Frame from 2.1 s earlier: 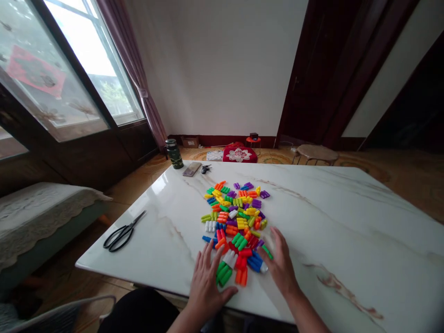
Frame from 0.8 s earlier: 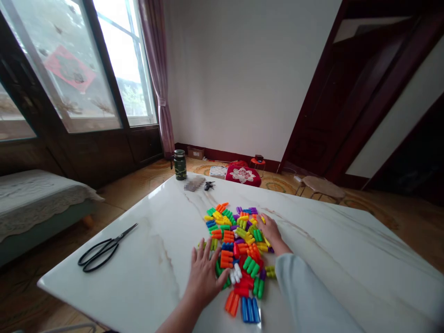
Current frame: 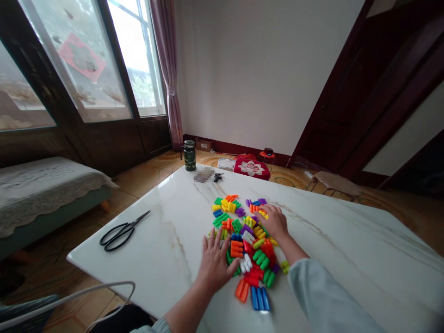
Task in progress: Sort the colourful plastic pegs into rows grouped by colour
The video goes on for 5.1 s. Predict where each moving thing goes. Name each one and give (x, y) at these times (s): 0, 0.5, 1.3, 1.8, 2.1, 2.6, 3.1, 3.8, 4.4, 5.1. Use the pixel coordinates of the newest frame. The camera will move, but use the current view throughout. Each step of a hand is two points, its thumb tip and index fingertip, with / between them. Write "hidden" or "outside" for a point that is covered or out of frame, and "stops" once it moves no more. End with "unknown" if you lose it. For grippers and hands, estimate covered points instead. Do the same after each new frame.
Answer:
pile of colourful plastic pegs: (244, 240) (243, 237) (246, 235) (244, 235) (246, 233) (243, 231) (241, 233) (240, 229) (243, 234) (244, 233)
left hand: (238, 259)/(232, 236) (238, 258)/(231, 236) (237, 257)/(229, 238) (231, 258)/(232, 237) (240, 274)/(246, 243) (262, 313)/(266, 303) (254, 280)/(261, 282) (251, 279)/(260, 281) (256, 282)/(265, 278) (253, 281)/(265, 276)
right hand: (256, 213)/(258, 210) (247, 266)/(247, 240) (258, 284)/(256, 260) (243, 263)/(246, 242) (243, 255)/(246, 238) (251, 241)/(250, 235) (265, 243)/(271, 232) (266, 245)/(269, 236) (279, 255)/(278, 236) (282, 274)/(281, 253)

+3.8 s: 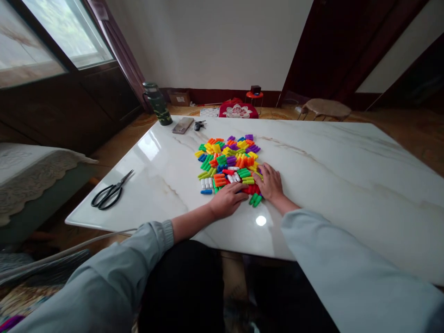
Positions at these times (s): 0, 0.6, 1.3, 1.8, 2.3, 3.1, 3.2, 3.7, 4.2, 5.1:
right hand: (254, 173)/(257, 166) (264, 176)/(265, 163) (268, 190)/(268, 176) (267, 189)/(266, 177) stops

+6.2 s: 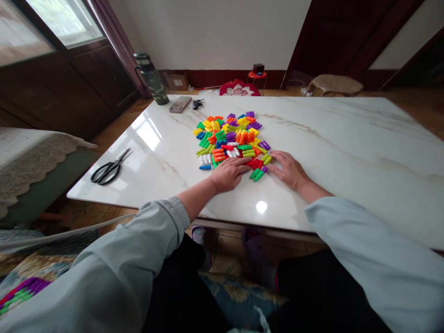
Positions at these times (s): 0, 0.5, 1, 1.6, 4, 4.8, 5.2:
left hand: (243, 173)/(253, 169) (241, 174)/(253, 169) (245, 187)/(250, 175) (121, 206)/(117, 188) (179, 297)/(191, 274) (220, 148)/(212, 135) (218, 148)/(214, 134)
right hand: (267, 166)/(267, 156) (268, 166)/(267, 156) (268, 165)/(267, 157) (268, 166)/(268, 157) (267, 168)/(270, 152) (256, 141)/(260, 127) (226, 136)/(228, 126)

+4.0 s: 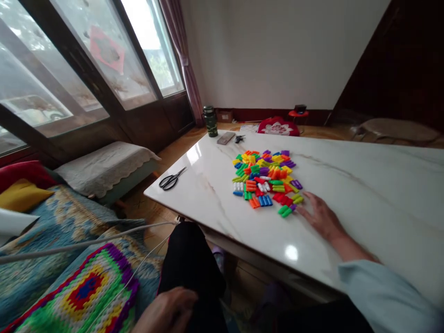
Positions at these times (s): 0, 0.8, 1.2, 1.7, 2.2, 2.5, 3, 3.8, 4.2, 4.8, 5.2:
purple peg block: hidden hidden hidden hidden hidden hidden (282, 167) (279, 191) (282, 198) (276, 212) (298, 204)
left hand: (203, 298)/(214, 284) (253, 180)/(248, 167) (251, 179)/(250, 167) (250, 179)/(249, 168) (249, 178)/(246, 165) (250, 178)/(246, 165) (251, 177)/(247, 165) (248, 172)/(247, 166) (266, 175)/(262, 178) (272, 185)/(265, 192) (267, 179)/(260, 162)
right hand: (297, 207)/(301, 192) (287, 180)/(293, 168) (260, 171)/(263, 162) (282, 170)/(286, 165) (282, 154)/(286, 151) (268, 153)/(270, 154) (282, 168)/(284, 164) (283, 185)/(283, 186) (282, 192)/(282, 193) (279, 203)/(280, 207) (306, 201)/(305, 203)

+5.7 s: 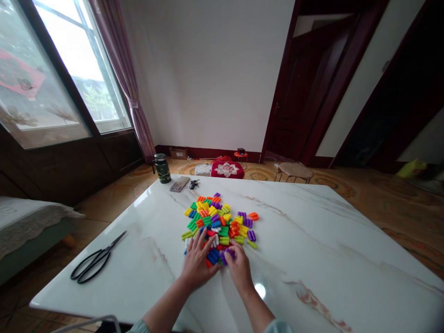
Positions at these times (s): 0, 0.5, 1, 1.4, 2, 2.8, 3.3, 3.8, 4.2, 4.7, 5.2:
purple peg block: (226, 256) (250, 212) (260, 219) (256, 226) (253, 207) (249, 204) stops
purple peg block: hidden hidden (232, 211) (232, 211) (232, 211) (232, 211) (232, 211) (232, 211) (232, 211) (233, 216) (241, 227)
orange peg block: (253, 216) (253, 216) (253, 216) (253, 216) (253, 216) (241, 214) (257, 227) (253, 218) (252, 223) (219, 228) (219, 228)
right hand: (229, 248)/(229, 248) (250, 208)/(250, 208) (259, 215)/(260, 217) (257, 224)/(257, 225) (256, 207)/(255, 207) (241, 216)/(238, 215) (253, 208)/(250, 210) (249, 215)/(250, 215) (245, 220)/(246, 223) (235, 221)/(239, 217) (245, 226)/(247, 227)

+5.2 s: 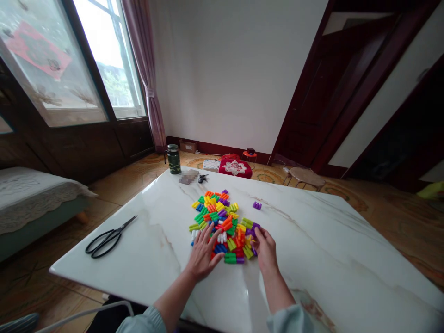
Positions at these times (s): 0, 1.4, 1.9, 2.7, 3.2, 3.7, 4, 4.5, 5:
purple peg block: (255, 228) (271, 254) (270, 228) (267, 208) stops
purple peg block: hidden (249, 230) (249, 230) (249, 230) (249, 230) (249, 230) (249, 231) (255, 233) (259, 214)
left hand: (223, 253)/(222, 231) (224, 267)/(224, 238) (222, 254)/(225, 233) stops
right hand: (255, 228)/(256, 229) (267, 252)/(270, 246) (271, 231)/(270, 228) (269, 212)/(268, 208) (268, 211)/(266, 206) (255, 225)/(254, 221) (251, 235)/(245, 224) (253, 236)/(255, 229) (260, 216)/(258, 215)

